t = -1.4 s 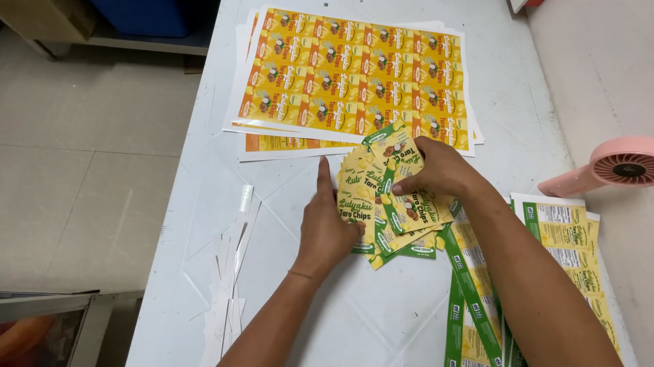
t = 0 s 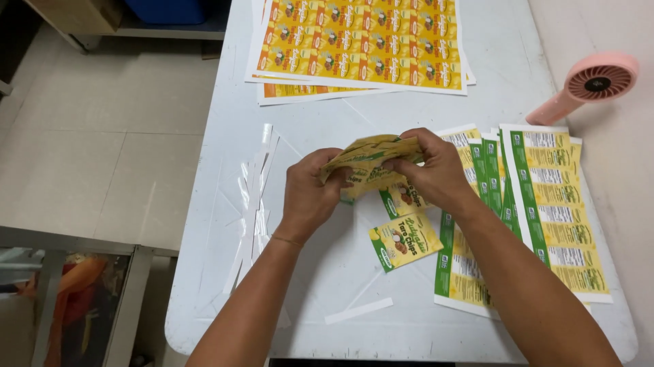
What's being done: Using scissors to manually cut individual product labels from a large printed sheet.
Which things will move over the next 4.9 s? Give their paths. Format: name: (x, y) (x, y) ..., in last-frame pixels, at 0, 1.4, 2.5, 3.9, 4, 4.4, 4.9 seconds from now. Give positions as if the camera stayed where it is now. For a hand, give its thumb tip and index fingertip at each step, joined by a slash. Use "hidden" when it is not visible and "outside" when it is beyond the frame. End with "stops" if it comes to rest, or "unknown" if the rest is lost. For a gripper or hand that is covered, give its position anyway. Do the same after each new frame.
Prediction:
stack of cut taro chips labels: (370, 163) (364, 202) (345, 205) (346, 196) (347, 198) (358, 201) (366, 223)
left hand: (349, 171)/(352, 154) (351, 212)/(348, 198) (332, 208)/(331, 198) (351, 215)/(337, 191) (348, 217)/(336, 194) (351, 207)/(353, 198) (363, 228)/(362, 218)
right hand: (390, 165)/(396, 146) (420, 207)/(401, 166) (420, 238)/(412, 222) (360, 215)/(374, 167) (361, 213)/(377, 167) (378, 201)/(376, 174) (384, 223)/(387, 194)

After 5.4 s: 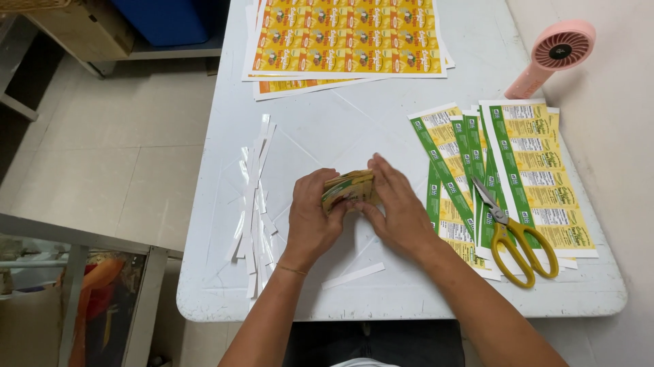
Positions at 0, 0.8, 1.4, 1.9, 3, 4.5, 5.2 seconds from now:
stack of cut taro chips labels: (348, 191) (353, 189) (357, 181) (356, 192) (357, 194) (363, 200) (362, 199)
left hand: (349, 203)/(339, 178) (344, 197)/(338, 172) (347, 189)/(344, 163) (350, 201)/(349, 181) (358, 208)/(337, 185) (353, 206)/(342, 189) (350, 205)/(346, 167)
right hand: (357, 201)/(369, 163) (355, 190)/(375, 138) (369, 186)/(379, 139) (366, 197)/(383, 147) (385, 203)/(374, 164) (390, 182)/(378, 175) (377, 212)/(374, 164)

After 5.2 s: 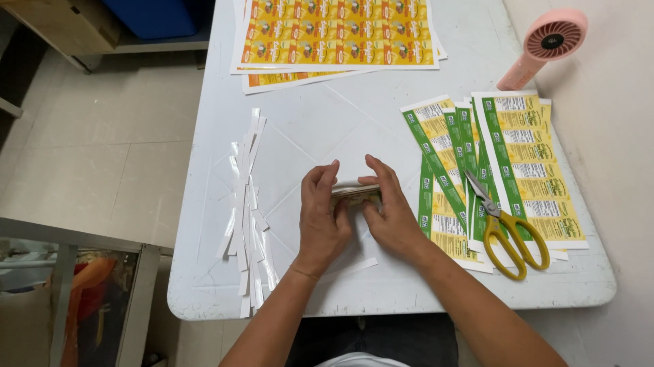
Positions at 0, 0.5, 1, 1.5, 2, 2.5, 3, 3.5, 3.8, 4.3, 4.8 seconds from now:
stack of cut taro chips labels: (355, 194) (344, 192) (350, 193) (366, 226) (370, 221) (454, 64) (478, 43) (479, 53) stops
yellow-handled scissors: (502, 221) (502, 221) (502, 221) (502, 221) (502, 221) (502, 221) (502, 221) (502, 221) (507, 234) (565, 259) (605, 310)
green and yellow label strip: (525, 168) (525, 168) (525, 168) (525, 168) (525, 168) (525, 168) (525, 168) (525, 168) (525, 168) (501, 183) (503, 230)
left hand: (342, 200)/(337, 162) (329, 205)/(328, 164) (324, 204)/(333, 173) (332, 231)/(324, 183) (337, 222)/(334, 181) (298, 158)/(300, 147) (304, 163)/(306, 158) (307, 167)/(307, 161) (334, 160)/(331, 154) (527, 254)/(516, 213) (519, 316)/(535, 291)
right hand: (369, 206)/(366, 158) (377, 199)/(357, 164) (373, 194)/(360, 173) (397, 230)/(387, 197) (397, 223)/(389, 216) (466, 80)/(461, 82) (477, 54)/(486, 55) (486, 162)/(491, 169) (511, 261)/(519, 247) (567, 288)/(555, 265) (580, 330)/(582, 319)

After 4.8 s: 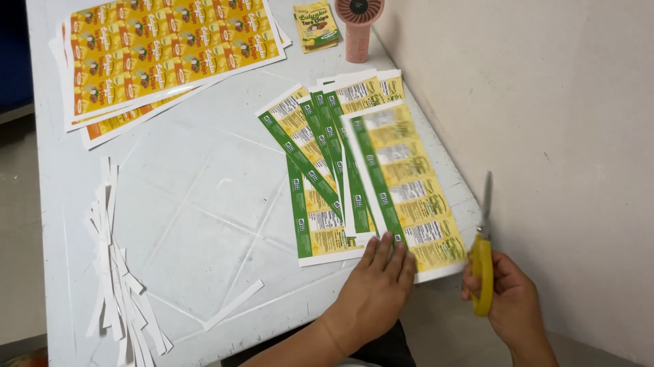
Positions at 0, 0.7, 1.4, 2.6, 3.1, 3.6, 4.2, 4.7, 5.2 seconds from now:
yellow-handled scissors: (483, 248) (379, 213) (305, 223) (243, 193) (267, 284) (255, 268) (254, 270) (257, 268) (265, 265)
green and yellow label strip: (405, 192) (279, 280) (202, 249) (137, 257) (117, 234) (120, 260) (115, 267) (119, 266) (122, 266)
left hand: (404, 286)/(414, 255) (125, 324)/(100, 318) (0, 352)/(19, 294) (110, 325)/(77, 286) (108, 258)/(97, 236) (129, 267)/(135, 255) (132, 271)/(141, 262) stops
right hand: (466, 275)/(468, 263) (394, 247)/(372, 242) (285, 265)/(297, 243) (211, 251)/(219, 223) (264, 328)/(255, 305) (244, 312)/(247, 283) (245, 312)/(247, 284) (245, 301)/(249, 290) (252, 303)/(255, 289)

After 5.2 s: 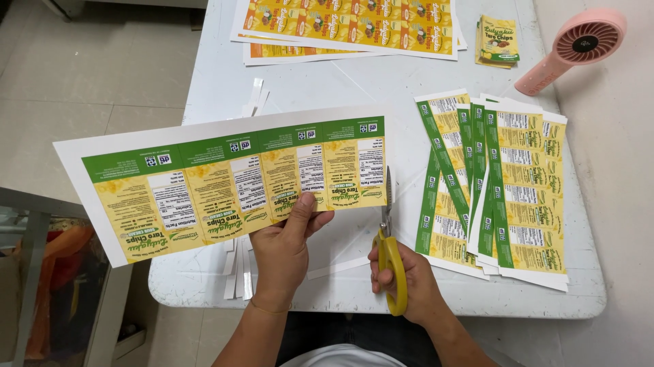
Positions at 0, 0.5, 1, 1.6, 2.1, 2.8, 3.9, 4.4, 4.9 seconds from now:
yellow-handled scissors: (388, 242) (390, 243) (393, 230) (391, 223) (390, 227) (397, 228) (403, 219) (402, 246) (384, 259)
green and yellow label strip: (237, 183) (240, 184) (251, 187) (251, 182) (248, 187) (254, 198) (263, 204) (278, 109) (309, 101)
left hand: (307, 198)/(306, 191) (310, 199)/(305, 188) (316, 202)/(304, 185) (314, 199)/(311, 188) (314, 205)/(302, 187) (321, 218)/(307, 197) (324, 226)/(318, 208) (259, 152)/(255, 150) (281, 122)/(280, 113)
right hand: (377, 272)/(370, 259) (377, 271)/(371, 263) (391, 258)/(373, 249) (379, 248)/(372, 248) (374, 250)/(371, 249) (379, 244)/(370, 230) (372, 244)/(369, 222) (433, 271)/(374, 267) (391, 298)/(365, 278)

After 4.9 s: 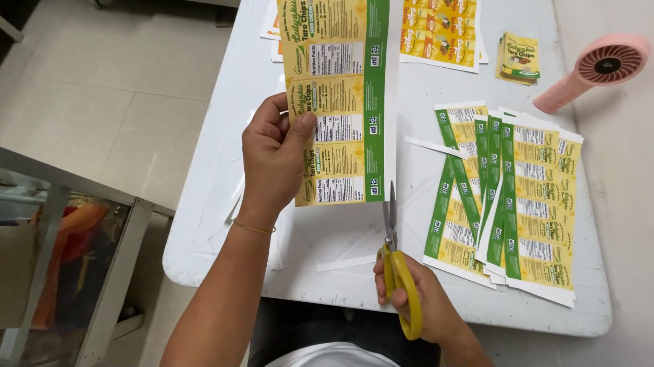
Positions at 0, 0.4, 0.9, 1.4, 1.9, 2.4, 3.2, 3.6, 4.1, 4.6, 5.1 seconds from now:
green and yellow label strip: (339, 97) (348, 106) (348, 110) (349, 111) (350, 111) (351, 110) (350, 110) (358, 110) (362, 111) (365, 109) (370, 121)
left hand: (311, 115)/(309, 106) (320, 120)/(317, 112) (319, 123)/(317, 116) (321, 125)/(319, 118) (321, 125)/(319, 118) (323, 125)/(320, 119) (323, 126)/(322, 117) (332, 143)/(333, 137) (333, 141)/(334, 134) (359, 171)/(338, 129) (366, 189)/(351, 147)
right hand: (401, 295)/(374, 276) (406, 291)/(375, 269) (408, 291)/(373, 268) (407, 291)/(373, 267) (407, 287)/(373, 267) (401, 284)/(374, 268) (381, 283)/(377, 272) (402, 286)/(378, 270) (390, 285)/(379, 271) (390, 282)/(380, 273) (391, 275)/(379, 265)

